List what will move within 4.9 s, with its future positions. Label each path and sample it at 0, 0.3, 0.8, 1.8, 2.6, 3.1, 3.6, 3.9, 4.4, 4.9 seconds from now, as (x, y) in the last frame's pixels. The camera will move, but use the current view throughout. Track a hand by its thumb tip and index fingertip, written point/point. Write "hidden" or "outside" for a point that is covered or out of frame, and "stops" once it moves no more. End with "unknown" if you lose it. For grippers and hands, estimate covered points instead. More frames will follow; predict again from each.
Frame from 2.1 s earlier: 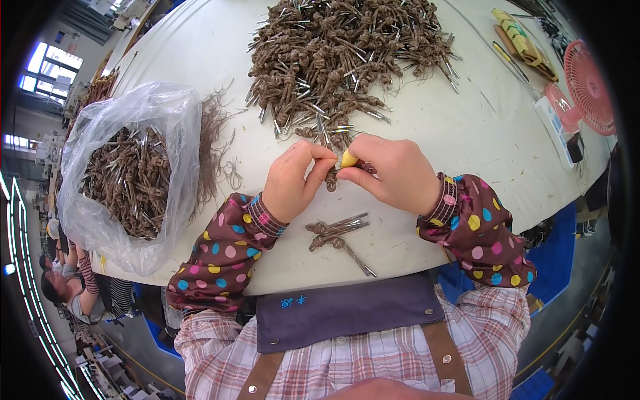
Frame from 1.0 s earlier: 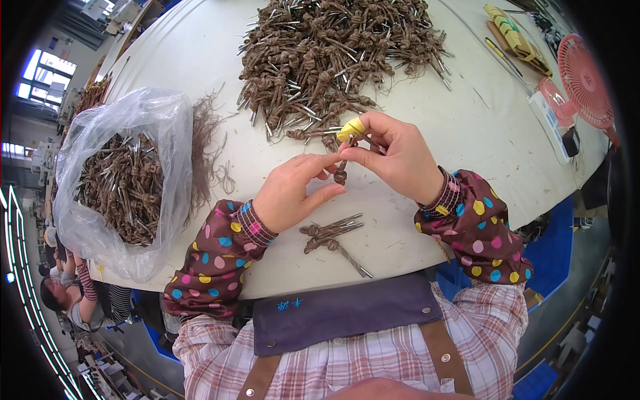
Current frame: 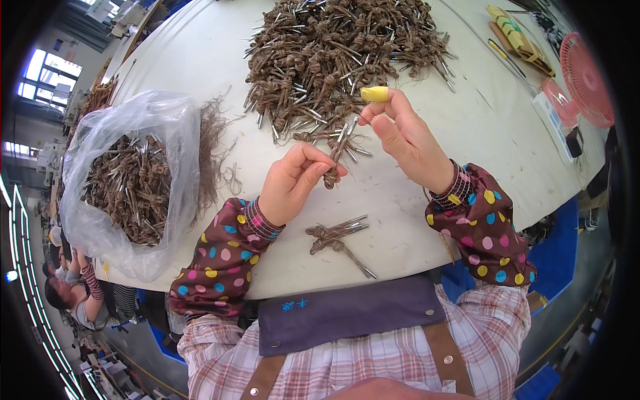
small metal thread snips: (374, 117) (353, 165) (357, 167) (367, 148) (367, 140) (361, 149) (372, 137) (375, 110) (352, 141) (349, 138)
knotted brown cord with metal tips: (338, 153) (327, 146) (337, 156) (339, 159) (343, 237) stops
knotted brown cord with metal tips: hidden hidden hidden hidden (324, 137) (335, 153) (340, 147) (327, 128) (323, 130) (322, 129)
left hand: (324, 167)/(330, 166) (318, 159)/(320, 156) (327, 168)/(328, 163) (321, 176)/(330, 144) (310, 178)/(312, 159) (314, 164)/(315, 149) (320, 163)/(326, 135) (299, 143)/(298, 126) stops
right hand: (365, 126)/(361, 108) (343, 169)/(353, 156) (344, 175)/(355, 164) (350, 157)/(365, 167) (358, 148)/(361, 123) (350, 155)/(350, 130) (353, 149)/(353, 142) (368, 115)/(367, 110) (337, 156)/(339, 131) (331, 152)/(335, 133)

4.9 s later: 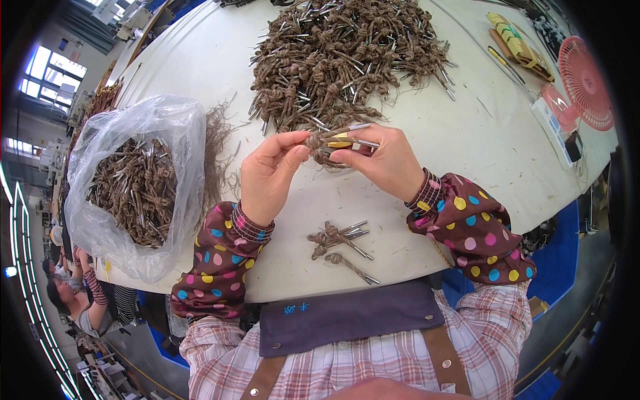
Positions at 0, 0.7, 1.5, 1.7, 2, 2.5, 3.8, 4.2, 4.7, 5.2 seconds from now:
small metal thread snips: (352, 146) (352, 145) (362, 151) (362, 149) (362, 152) (344, 163) (365, 157) (345, 164) (342, 161) (373, 152)
knotted brown cord with metal tips: (326, 137) (324, 138) (345, 167) (344, 167) (341, 169) (333, 165) (334, 158) (330, 163) (335, 169) (338, 155)
left hand: (302, 148)/(305, 133) (303, 149)/(306, 133) (318, 163)/(323, 151) (317, 163)/(322, 154) (316, 164)/(317, 156) (322, 164)/(320, 159) (310, 154)/(309, 149) (320, 160)/(319, 156) (318, 160)/(317, 155) (272, 135)/(269, 127)
right hand: (334, 159)/(339, 141) (336, 161)/(338, 140) (349, 164)/(347, 152) (348, 164)/(345, 152) (348, 159)/(352, 139) (347, 172)/(361, 160) (349, 167)/(356, 157) (344, 174)/(359, 160) (345, 170)/(358, 156) (360, 164)/(368, 159)

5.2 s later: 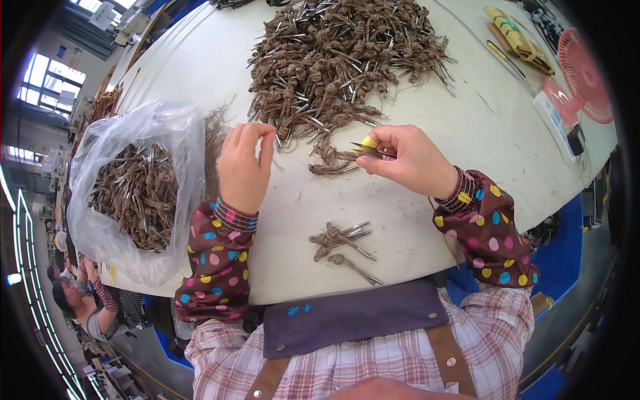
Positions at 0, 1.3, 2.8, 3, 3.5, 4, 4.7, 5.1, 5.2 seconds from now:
small metal thread snips: (373, 151) (369, 152) (376, 139) (377, 138) (370, 159) (376, 138) (360, 171) (358, 178) (358, 178)
knotted brown cord with metal tips: (338, 155) (341, 178) (344, 174) (349, 169) (344, 179) (349, 171) (328, 165) (333, 173) (332, 173)
left hand: (271, 137)/(268, 129) (327, 184)/(325, 180) (316, 159)/(317, 157) (317, 163)/(316, 160) (335, 185)/(338, 175) (333, 178)/(334, 176) (326, 171)/(327, 165) (330, 180)/(332, 174) (330, 179)/(333, 174)
right hand: (360, 164)/(368, 159) (354, 166)/(358, 165) (349, 159)/(353, 149) (353, 156)/(358, 144) (343, 166)/(352, 152) (351, 155)/(351, 126) (350, 179)/(360, 170) (350, 186)/(360, 173) (350, 188)/(360, 174)

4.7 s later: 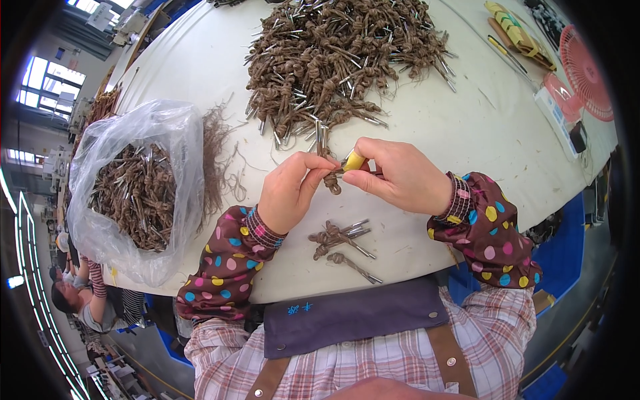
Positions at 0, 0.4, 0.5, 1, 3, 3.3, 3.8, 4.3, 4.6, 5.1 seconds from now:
small metal thread snips: (360, 169) (358, 176) (357, 176) (362, 148) (380, 137) (375, 135) (380, 123) (360, 169) (357, 172) (354, 192)
knotted brown cord with metal tips: (327, 163) (332, 171) (332, 171) (343, 185) (357, 182) (353, 181) (328, 152) (336, 158) (339, 163) (327, 208)
left hand: (325, 169)/(326, 163) (330, 177)/(331, 172) (329, 177)/(332, 172) (336, 183)/(336, 180) (332, 191)/(343, 179) (335, 189)/(339, 184) (319, 162)/(321, 160) (328, 168)/(327, 163) (329, 169)/(329, 165) (307, 187)/(306, 183)
right hand: (349, 177)/(360, 168) (350, 184)/(360, 171) (350, 186)/(359, 172) (343, 164)/(345, 150) (363, 162)/(356, 150) (360, 164)/(352, 150) (368, 132)/(375, 126) (347, 178)/(362, 166) (347, 180)/(360, 169) (348, 203)/(350, 186)

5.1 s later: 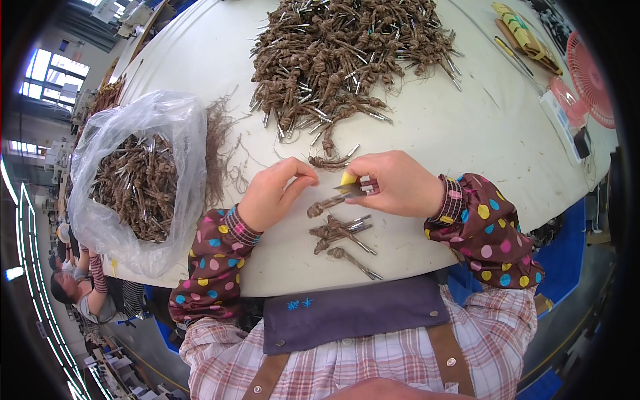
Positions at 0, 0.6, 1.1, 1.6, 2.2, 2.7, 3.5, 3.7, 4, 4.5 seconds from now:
small metal thread snips: (357, 187) (358, 162) (377, 141) (374, 138) (361, 143) (349, 149) (371, 146) (369, 147) (378, 137) (375, 139)
knotted brown cord with metal tips: (329, 203) (334, 234) stops
knotted brown cord with metal tips: (331, 162) (336, 162) (346, 144) (348, 147) (346, 145) (348, 152) (349, 156) (350, 151) (356, 145) (354, 154)
left hand: (310, 181)/(309, 176) (318, 172)/(319, 158) (323, 157)/(320, 126) (317, 142)/(320, 135) (328, 151)/(325, 145) (331, 155)/(329, 151) (327, 152)/(325, 148) (318, 144)/(322, 140) (334, 153)/(320, 127) (322, 146)/(324, 141)
right hand: (350, 198)/(353, 181) (353, 169)/(348, 147) (359, 156)/(356, 147) (358, 158)/(351, 151) (359, 154)/(375, 134) (368, 160)/(375, 156) (360, 157)/(372, 134) (356, 160)/(360, 139) (358, 152)/(359, 142) (357, 154)/(354, 154)

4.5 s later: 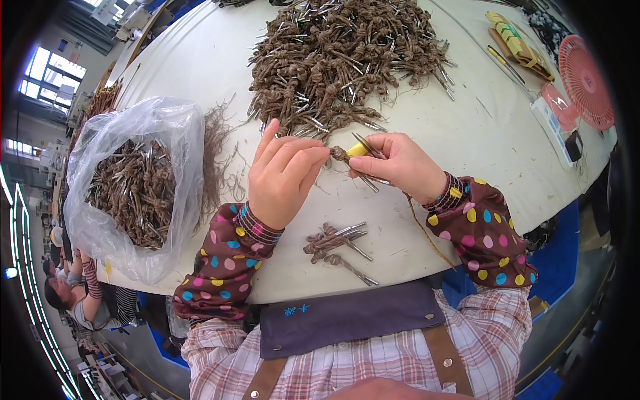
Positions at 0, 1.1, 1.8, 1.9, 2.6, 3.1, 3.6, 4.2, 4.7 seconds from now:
small metal thread snips: (370, 148) (360, 154) (371, 152) (370, 153) (382, 135) (376, 136) (374, 148) (356, 176) (356, 179)
knotted brown cord with metal tips: (350, 163) (342, 166) (342, 170) (344, 173) (349, 159) (345, 157) (341, 187) (328, 164) (332, 167)
left hand: (319, 155)/(321, 150) (316, 156)/(315, 152) (310, 167)/(320, 139) (322, 177)/(333, 150) (328, 174)/(325, 154) (330, 162)/(331, 154) (333, 176)/(336, 179) (323, 169)/(324, 167) (328, 172)/(328, 169)
right hand: (353, 163)/(350, 163) (353, 166)/(367, 150) (358, 167)/(363, 155) (357, 169)/(360, 155) (358, 144)/(362, 143) (352, 144)/(358, 148) (353, 164)/(352, 157) (343, 184)/(356, 172) (346, 186)/(354, 177)

